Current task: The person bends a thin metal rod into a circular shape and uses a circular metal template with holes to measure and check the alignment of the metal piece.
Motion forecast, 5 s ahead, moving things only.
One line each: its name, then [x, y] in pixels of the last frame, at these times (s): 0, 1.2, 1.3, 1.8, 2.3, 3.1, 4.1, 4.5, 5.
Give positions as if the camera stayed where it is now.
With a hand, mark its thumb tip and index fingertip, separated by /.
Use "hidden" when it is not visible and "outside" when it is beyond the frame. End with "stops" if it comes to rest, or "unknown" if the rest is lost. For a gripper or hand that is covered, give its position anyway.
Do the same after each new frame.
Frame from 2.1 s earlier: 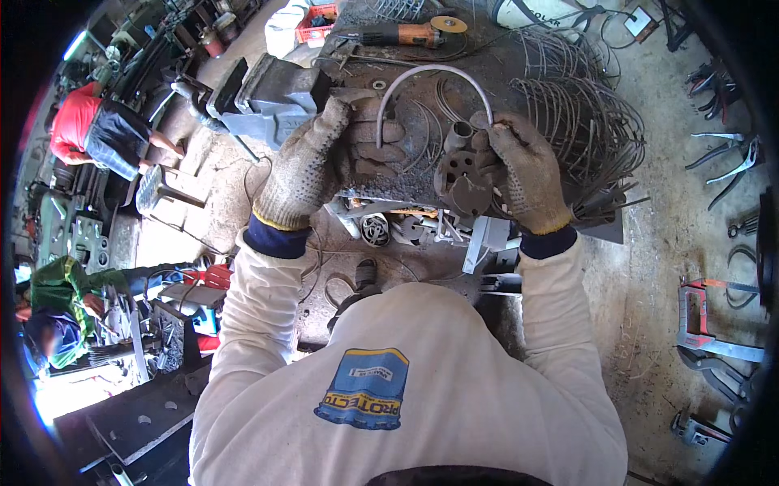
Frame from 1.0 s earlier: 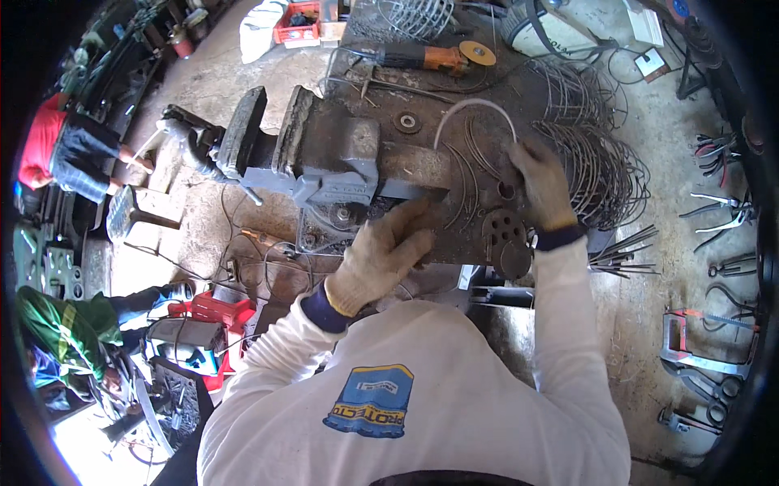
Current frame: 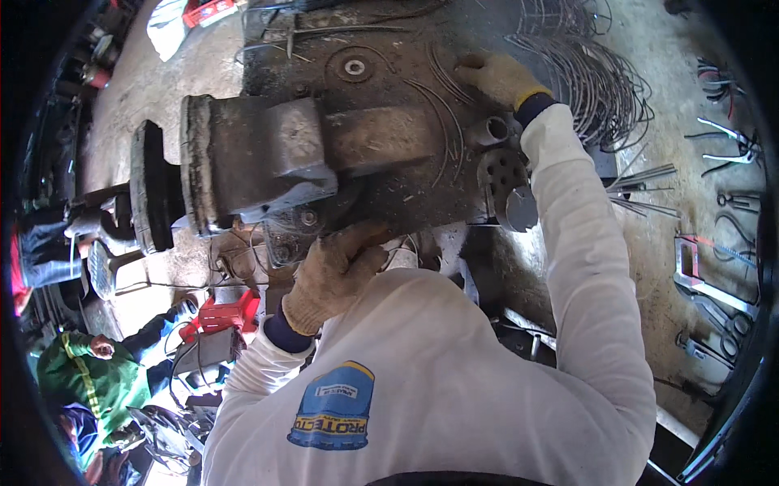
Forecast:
curved thin metal rod: [459, 126] [469, 225] [460, 273] [472, 271] [481, 246] [483, 228] [483, 232] stops
left hand: [377, 255]/[378, 233] [461, 263]/[458, 238] [486, 276]/[478, 248] [493, 260]/[491, 254] [497, 237]/[498, 234] [499, 235]/[501, 233] [497, 258]/[490, 219] [509, 250]/[537, 214] [519, 252]/[545, 218]
right hand: [462, 65]/[468, 61] [493, 243]/[496, 230] [483, 278]/[488, 268] [532, 262]/[524, 252] [534, 257]/[515, 263] [523, 251]/[513, 243] [539, 241]/[517, 245] [516, 257]/[523, 247] [510, 258]/[514, 246]

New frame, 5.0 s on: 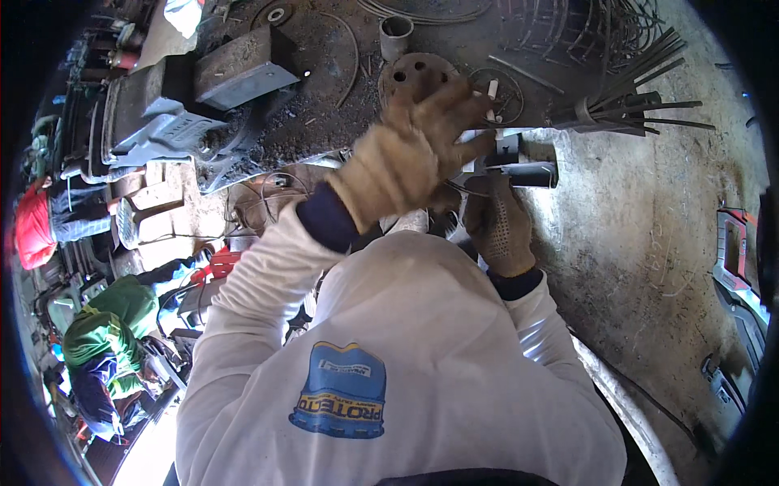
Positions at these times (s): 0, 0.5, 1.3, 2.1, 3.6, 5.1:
curved thin metal rod: [432, 168] [436, 171] [453, 173] [464, 169] [442, 158] [450, 185]
left hand: [464, 185]/[494, 136] [459, 179]/[498, 128] [452, 183]/[485, 126] [468, 178]/[487, 132] [438, 151]/[447, 103] [429, 202]/[422, 186]
right hand: [466, 199]/[474, 184] [470, 197]/[474, 181] [554, 159]/[528, 130] [564, 123]/[523, 99] [480, 162]/[477, 145] [499, 173]/[486, 178]

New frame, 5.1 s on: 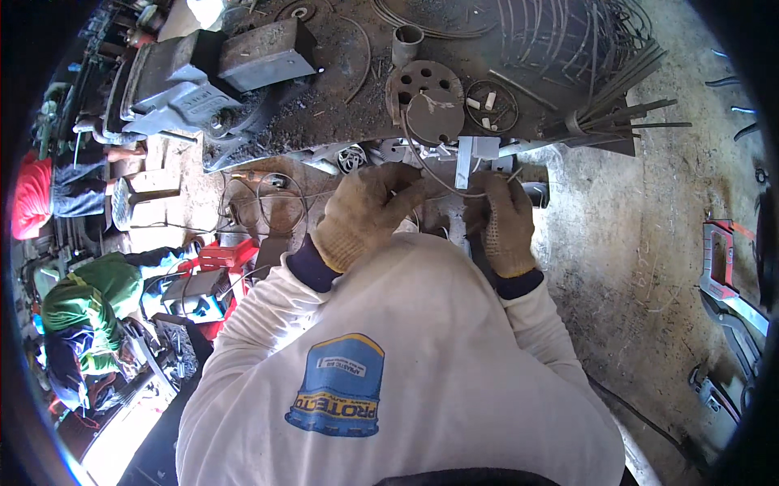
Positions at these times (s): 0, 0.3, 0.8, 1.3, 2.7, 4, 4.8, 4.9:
curved thin metal rod: [443, 185] [431, 189] [433, 172] [440, 176] [464, 153] [442, 161] [427, 173] [426, 172]
left hand: [422, 198]/[416, 183] [420, 186]/[410, 164] [413, 186]/[407, 149] [450, 181]/[491, 117] [463, 157]/[474, 126] [373, 154]/[358, 76] [385, 169]/[381, 122] [385, 168]/[380, 122]
right hand: [490, 177]/[477, 182] [468, 189]/[454, 190] [476, 166]/[458, 173] [461, 191]/[462, 178] [545, 103]/[515, 69] [482, 125]/[469, 125] [472, 154]/[461, 156] [469, 153]/[457, 156]

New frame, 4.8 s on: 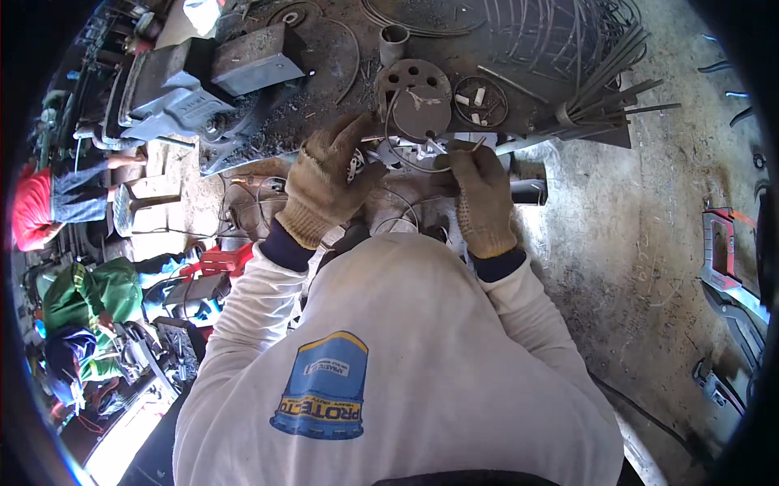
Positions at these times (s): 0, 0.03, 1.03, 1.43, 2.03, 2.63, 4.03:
curved thin metal rod: [417, 169] [417, 169] [420, 147] [420, 154] [348, 156] [421, 177] [430, 151]
left hand: [376, 167]/[370, 120] [376, 166]/[369, 120] [382, 170]/[381, 126] [385, 171]/[382, 127] [357, 154]/[360, 136] [385, 186]/[386, 176] [414, 159]/[424, 83]
right hand: [462, 149]/[451, 152] [459, 148]/[448, 152] [462, 127]/[452, 131] [465, 134]/[453, 137] [466, 153]/[486, 122] [461, 151]/[447, 156] [464, 122]/[452, 134]

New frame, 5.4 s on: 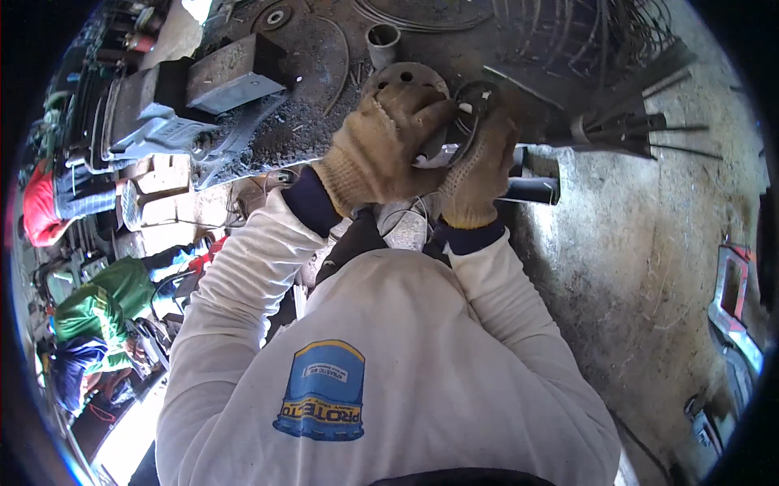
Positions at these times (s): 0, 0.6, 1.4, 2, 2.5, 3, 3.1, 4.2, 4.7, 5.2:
curved thin metal rod: [438, 168] [443, 167] [440, 163] [430, 188] [414, 207] [383, 184] [403, 191] [410, 188] [421, 170] [416, 164]
left hand: [444, 166]/[459, 106] [451, 172]/[465, 126] [451, 164]/[459, 96] [362, 188]/[336, 114] [359, 203]/[370, 176] [385, 191]/[422, 170] [406, 199]/[433, 181] [380, 171]/[408, 159] [396, 155]/[416, 159] [378, 157]/[397, 154]
right hand: [467, 123]/[497, 98] [505, 92]/[476, 62] [474, 93]/[484, 67] [476, 142]/[465, 126] [442, 136]/[427, 125] [442, 172]/[418, 168] [452, 168]/[429, 163] [472, 145]/[473, 143] [473, 118]/[472, 117] [473, 118]/[470, 114]

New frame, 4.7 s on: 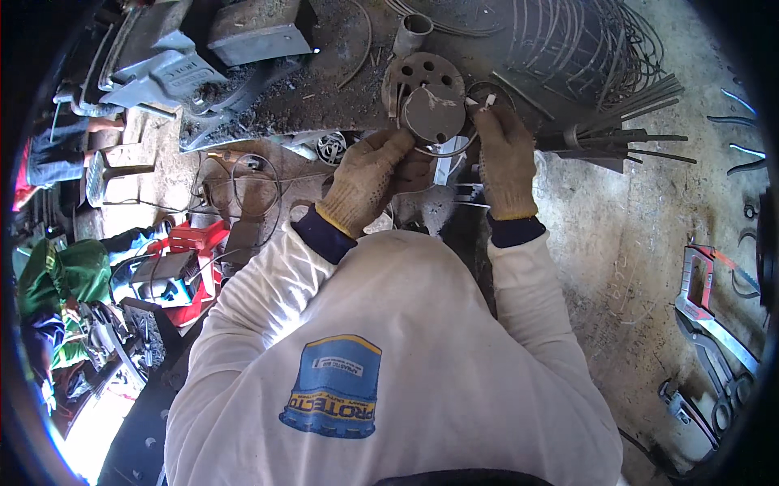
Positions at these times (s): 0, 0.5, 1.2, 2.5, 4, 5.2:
curved thin metal rod: [426, 153] [420, 148] [424, 150] [425, 148] [441, 147] [440, 151]
left hand: [407, 135]/[421, 143] [389, 135]/[402, 137] [426, 160]/[456, 67] [432, 160]/[458, 80] [456, 149]/[475, 94] [453, 152]/[471, 101]
right hand: [483, 112]/[477, 112] [480, 113]/[473, 110] [476, 116]/[465, 112] [473, 120]/[463, 114] [520, 85]/[488, 57] [493, 87]/[478, 68]

